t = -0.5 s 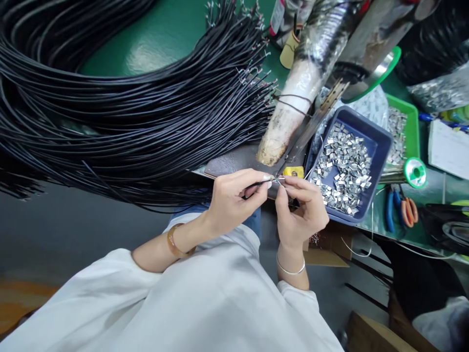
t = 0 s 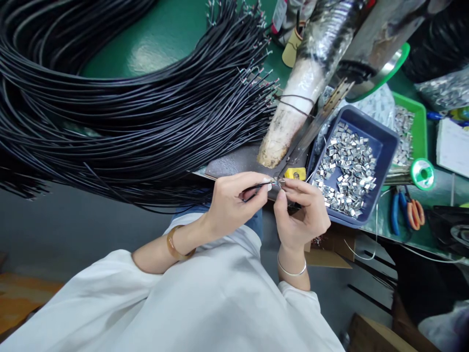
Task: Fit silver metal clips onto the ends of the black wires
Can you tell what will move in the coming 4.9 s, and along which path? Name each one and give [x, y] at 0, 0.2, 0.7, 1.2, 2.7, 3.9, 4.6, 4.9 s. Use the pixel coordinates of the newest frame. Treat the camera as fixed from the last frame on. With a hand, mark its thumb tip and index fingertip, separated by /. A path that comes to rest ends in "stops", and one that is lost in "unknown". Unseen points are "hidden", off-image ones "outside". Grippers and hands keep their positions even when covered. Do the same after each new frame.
black wire: [255, 187] [255, 189] [250, 225] [231, 120] hidden hidden hidden hidden
black wire: hidden hidden hidden hidden [252, 196] [261, 199] [248, 195] [250, 191]
silver metal clip: [279, 181] [280, 184] [267, 232] hidden hidden hidden hidden hidden
thin silver solder wire: [363, 258] [364, 260] [369, 263] [371, 264] [372, 275] [362, 270] [356, 267] [356, 268]
left hand: [267, 187]/[275, 184] [267, 191]/[275, 191] [249, 227]/[255, 228] [233, 147]/[238, 145] [276, 202]/[271, 202] [269, 200]/[271, 202] [279, 198]/[272, 200] [274, 194]/[273, 197]
right hand: [279, 191]/[282, 195] [285, 194]/[287, 197] [349, 193]/[353, 197] [335, 184]/[338, 191] [283, 197]/[281, 196] [278, 196]/[277, 197] [288, 197]/[287, 193] [283, 208]/[287, 206]

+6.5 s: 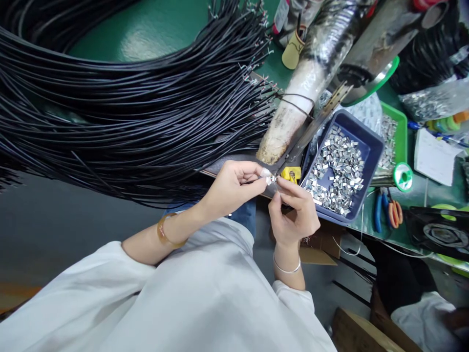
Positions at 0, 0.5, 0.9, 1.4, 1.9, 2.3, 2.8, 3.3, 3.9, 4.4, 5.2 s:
thin silver solder wire: [350, 254] [351, 250] [354, 250] [353, 249] [355, 248] [354, 248] [354, 249] [353, 248] [353, 249] [350, 252] [351, 244]

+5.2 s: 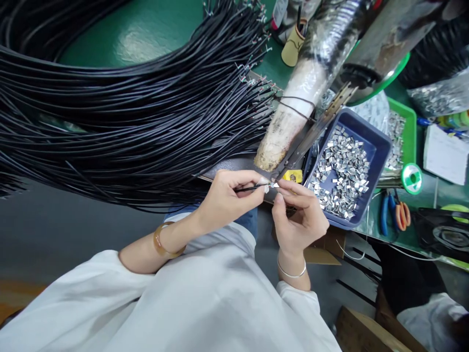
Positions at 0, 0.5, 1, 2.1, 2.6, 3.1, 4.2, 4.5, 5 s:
black wire: [249, 189] [247, 198] [246, 195] [251, 213] [217, 147] hidden hidden hidden hidden
black wire: hidden hidden hidden hidden hidden [185, 175] [243, 199] stops
silver metal clip: [274, 185] [269, 197] [277, 191] [271, 218] hidden hidden hidden hidden hidden
thin silver solder wire: [355, 258] [352, 269] [349, 269] hidden hidden [359, 267] [360, 273] [363, 272] [358, 273]
left hand: [266, 190]/[271, 193] [263, 201]/[265, 206] [270, 193]/[271, 196] [264, 213]/[267, 218] [216, 147]/[219, 143] [207, 173]/[207, 171] [270, 206]/[262, 203] [271, 205]/[266, 205] [274, 211]/[266, 206]

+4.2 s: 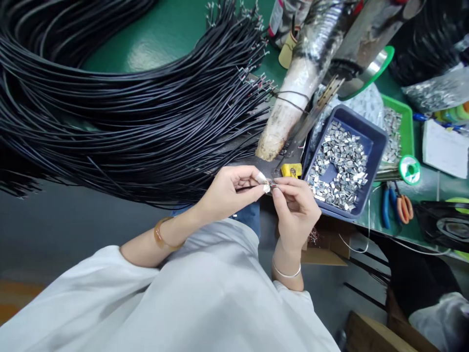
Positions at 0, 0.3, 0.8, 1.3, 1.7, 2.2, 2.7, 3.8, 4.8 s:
black wire: [246, 188] [249, 188] [247, 190] [246, 191] [260, 191] [247, 184] [250, 177] [250, 175] [250, 183]
silver metal clip: [273, 185] [274, 183] [274, 189] [272, 190] [276, 188] [269, 186] [274, 177] [275, 173] [277, 183]
thin silver solder wire: [358, 250] [361, 249] [356, 249] [350, 248] [349, 248] [346, 245] [354, 247] [353, 240] [352, 245]
left hand: [272, 193]/[264, 191] [272, 193]/[268, 194] [275, 197]/[268, 194] [270, 194]/[267, 197] [268, 192]/[266, 201] [271, 188]/[267, 190] [272, 181]/[270, 186] [273, 181]/[275, 181] [267, 188]/[271, 190]
right hand: [275, 189]/[273, 187] [275, 189]/[273, 187] [278, 189]/[277, 186] [275, 192]/[274, 188] [276, 190]/[274, 189] [301, 196]/[302, 187] [277, 188]/[278, 191] [277, 183]/[279, 187] [282, 184]/[286, 186]

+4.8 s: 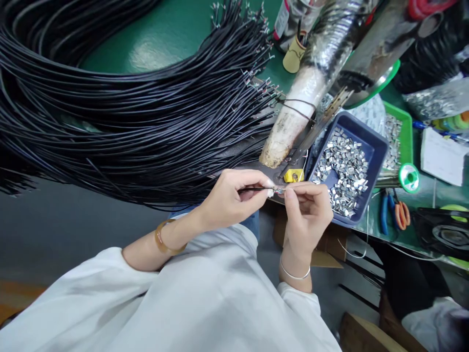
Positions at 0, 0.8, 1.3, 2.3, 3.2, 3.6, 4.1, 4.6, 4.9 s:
black wire: [254, 189] [252, 187] [249, 186] [252, 184] [256, 199] [233, 155] hidden hidden hidden
black wire: hidden hidden hidden hidden hidden hidden [193, 130] [233, 213] [246, 201]
silver metal clip: [281, 190] [280, 183] [279, 182] [281, 185] [279, 205] hidden hidden hidden hidden
silver metal clip: hidden hidden hidden hidden hidden hidden hidden [341, 181] [322, 198]
thin silver solder wire: [355, 256] [354, 255] [357, 252] [351, 257] [360, 258] [363, 259] [361, 267] [367, 278] [386, 287]
left hand: [271, 195]/[274, 197] [272, 189]/[277, 193] [270, 185]/[276, 190] [270, 187]/[273, 192] [269, 203]/[274, 207] [232, 160]/[238, 151] [196, 133]/[200, 136] [265, 212]/[257, 201] [271, 206]/[261, 200]

